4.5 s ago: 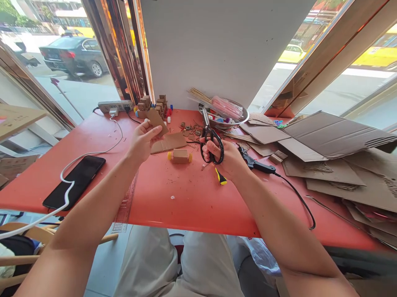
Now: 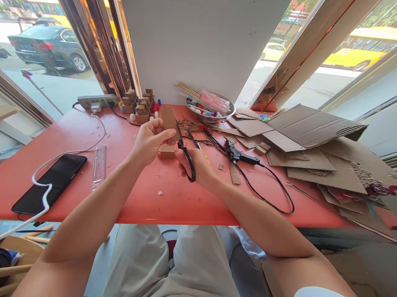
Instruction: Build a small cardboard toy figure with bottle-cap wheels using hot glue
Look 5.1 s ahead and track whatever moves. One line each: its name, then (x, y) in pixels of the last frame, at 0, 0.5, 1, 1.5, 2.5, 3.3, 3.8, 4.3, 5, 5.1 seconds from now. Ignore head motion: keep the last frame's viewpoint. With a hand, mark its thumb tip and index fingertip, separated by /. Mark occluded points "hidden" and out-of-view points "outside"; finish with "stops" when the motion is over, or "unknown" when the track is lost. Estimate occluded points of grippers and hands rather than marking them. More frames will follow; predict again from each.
black-handled scissors: (183, 148) (182, 150) (181, 152) (186, 151) (182, 151) (186, 147) (191, 141) (199, 134) (197, 134) (202, 131)
small rectangular cardboard piece: (170, 125) (170, 133) (170, 133) (174, 137) (172, 139) (176, 145) (179, 144) (174, 136) (176, 136) (180, 139)
left hand: (182, 130)/(166, 131) (184, 124)/(165, 136) (184, 120)/(162, 139) (190, 123)/(164, 145) (180, 121)/(162, 140) (191, 134)/(175, 144) (191, 129)/(170, 145) (181, 121)/(166, 143) (194, 138)/(178, 143) (194, 135)/(176, 145)
right hand: (160, 147)/(179, 165) (163, 150)/(180, 165) (162, 150)/(177, 165) (174, 144)/(178, 165) (163, 147)/(177, 165) (168, 131)/(178, 166) (178, 125)/(186, 160) (171, 142)/(181, 146) (171, 138)/(184, 147) (171, 135)/(184, 146)

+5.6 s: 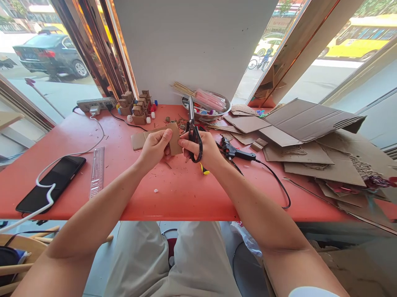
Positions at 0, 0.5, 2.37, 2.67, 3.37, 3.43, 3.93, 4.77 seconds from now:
black-handled scissors: (193, 130) (193, 132) (198, 137) (264, 103) (240, 129) (240, 130) (243, 131) (246, 130)
small rectangular cardboard piece: (174, 139) (169, 133) (154, 125) (148, 123) (152, 126) (151, 126) (151, 125) (132, 119)
left hand: (181, 127)/(170, 145) (176, 121)/(164, 134) (172, 131)/(165, 129) (164, 117)/(156, 121) (165, 114)/(160, 126) (165, 114)/(160, 125) (165, 113)/(160, 125) (148, 106)/(137, 114)
right hand: (167, 141)/(181, 142) (166, 140)/(182, 147) (185, 131)/(189, 141) (242, 98)/(241, 111) (240, 138)/(237, 135) (242, 140)/(238, 136) (239, 141)/(242, 135) (241, 141)/(245, 136)

